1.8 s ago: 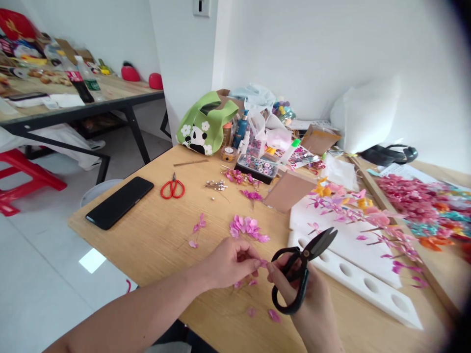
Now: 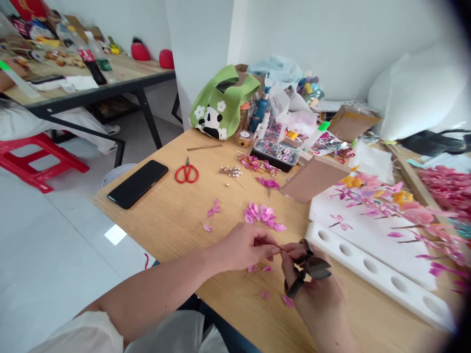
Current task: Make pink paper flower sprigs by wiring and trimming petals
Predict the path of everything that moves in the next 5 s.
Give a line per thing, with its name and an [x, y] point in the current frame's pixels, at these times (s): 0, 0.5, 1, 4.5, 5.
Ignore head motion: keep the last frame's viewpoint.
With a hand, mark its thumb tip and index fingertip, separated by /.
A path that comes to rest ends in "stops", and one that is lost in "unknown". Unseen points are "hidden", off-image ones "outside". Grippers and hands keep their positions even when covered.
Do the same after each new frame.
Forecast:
large black scissors: [305, 268] [293, 264] [314, 262] hidden [350, 296]
pink wired petal: [280, 249] [275, 246] [279, 250] [271, 256] [271, 256]
pale pink wired petal: [207, 228] [207, 228] [207, 228] [209, 239] [273, 297]
left hand: [283, 251]/[282, 255] [270, 249]/[272, 251] [273, 249]/[274, 253] [211, 237]/[205, 242] [272, 295]/[265, 297]
right hand: [286, 256]/[290, 258] [280, 256]/[281, 251] [282, 251]/[295, 256] unknown

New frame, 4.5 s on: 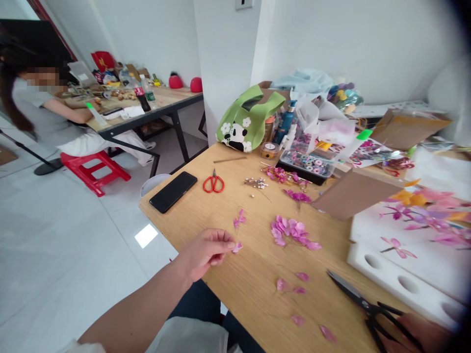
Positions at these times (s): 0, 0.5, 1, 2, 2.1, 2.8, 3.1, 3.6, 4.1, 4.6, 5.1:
pale pink wired petal: [237, 247] [309, 321] [324, 302] [327, 275] [324, 273] [323, 272] [327, 275] [342, 276] [350, 275] [331, 277] [323, 261]
left hand: [239, 245]/[233, 250] [308, 316]/[299, 317] [331, 302]/[328, 306] [327, 273]/[320, 280] [328, 270]/[319, 276] [329, 271]/[316, 275] [329, 271]/[316, 278] [328, 268]/[315, 276] [321, 249]/[308, 262] [337, 278]/[318, 280] [313, 257]/[308, 264]

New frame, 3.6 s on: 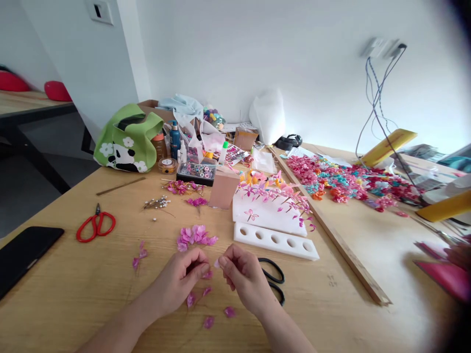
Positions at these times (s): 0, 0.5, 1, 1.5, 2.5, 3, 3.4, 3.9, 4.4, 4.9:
pale pink wired petal: [217, 263] [220, 259] [211, 270] [208, 257] [216, 253] [232, 240] [232, 239] [232, 239] [223, 239] [215, 241]
left hand: [209, 262]/[204, 275] [201, 249]/[198, 266] [213, 267]/[205, 277] [202, 258]/[200, 266] [202, 260]/[203, 268] [181, 261]/[185, 263] [120, 268]/[122, 273] [116, 266]/[119, 265] [110, 266]/[114, 263] [111, 267]/[116, 262]
right hand: [219, 256]/[225, 270] [222, 253]/[226, 265] [213, 265]/[221, 280] [219, 249]/[216, 265] [219, 251]/[220, 260] [233, 241]/[233, 243] [234, 238]/[235, 238] [235, 235]/[237, 245] [226, 234]/[227, 241] [211, 229]/[213, 235]

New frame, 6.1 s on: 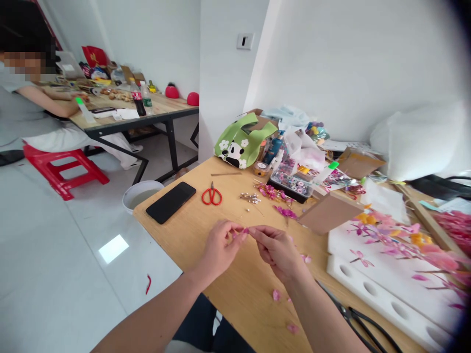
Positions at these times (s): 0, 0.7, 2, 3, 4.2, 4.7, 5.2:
large black scissors: [355, 320] [355, 320] [309, 299] [308, 298] [320, 282] [327, 280] [319, 285]
pink wired petal: [246, 230] [278, 271] [285, 260] [284, 260] [291, 281] [291, 269] [284, 264]
left hand: [243, 233]/[243, 232] [282, 270]/[275, 273] [289, 261]/[284, 262] [288, 262]/[283, 264] [300, 280]/[291, 283] [289, 266]/[285, 270] [291, 263]/[283, 265]
right hand: [249, 228]/[248, 235] [300, 275]/[296, 288] [300, 293]/[291, 307] [284, 297]/[302, 316] [291, 280]/[304, 283] [296, 272]/[303, 280] [292, 279]/[296, 278]

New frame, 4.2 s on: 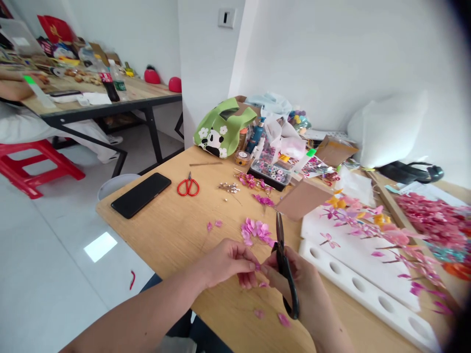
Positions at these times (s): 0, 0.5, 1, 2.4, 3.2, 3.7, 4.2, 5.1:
large black scissors: [284, 267] [291, 264] [282, 270] [263, 278] stops
pink wired petal: [258, 268] [258, 256] [251, 252] [247, 249] [247, 250] [248, 252] [247, 252] [245, 255]
left hand: [265, 267]/[259, 269] [256, 253]/[254, 257] [257, 250]/[251, 253] [248, 248]/[246, 254] [248, 249]/[245, 255] [249, 251]/[247, 256] [247, 250]/[246, 257] [245, 255]/[244, 260]
right hand: [257, 267]/[271, 269] [262, 258]/[270, 266] [258, 266]/[264, 264] [253, 279]/[260, 296] [254, 282]/[262, 300] [245, 287]/[260, 299] [246, 287]/[260, 301] [250, 286]/[256, 300]

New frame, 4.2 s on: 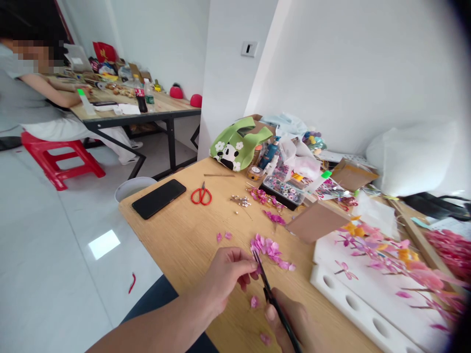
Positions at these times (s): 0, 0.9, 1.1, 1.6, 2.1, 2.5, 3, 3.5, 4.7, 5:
large black scissors: [272, 297] [272, 300] [272, 302] [314, 301] [309, 300] [309, 298] [307, 299] [307, 297] [276, 303] [275, 302]
pink wired petal: [258, 268] [256, 270] [256, 271] [268, 284] [271, 289] [276, 291] [271, 288] [274, 288] [262, 271] [260, 270]
left hand: [258, 266]/[256, 272] [256, 270]/[254, 276] [255, 270]/[253, 275] [272, 279]/[268, 291] [277, 281]/[268, 296] [278, 298]/[280, 284] [278, 284]/[269, 284] [280, 287]/[274, 292] [266, 267]/[260, 277] [263, 267]/[258, 277]
right hand: [255, 304]/[268, 322] [259, 304]/[263, 321] [256, 310]/[261, 321] [273, 290]/[279, 289] [275, 287]/[284, 294] [281, 293]/[289, 293] [272, 288]/[279, 293] [274, 282]/[280, 292] [271, 306]/[269, 321] [265, 306]/[267, 322]

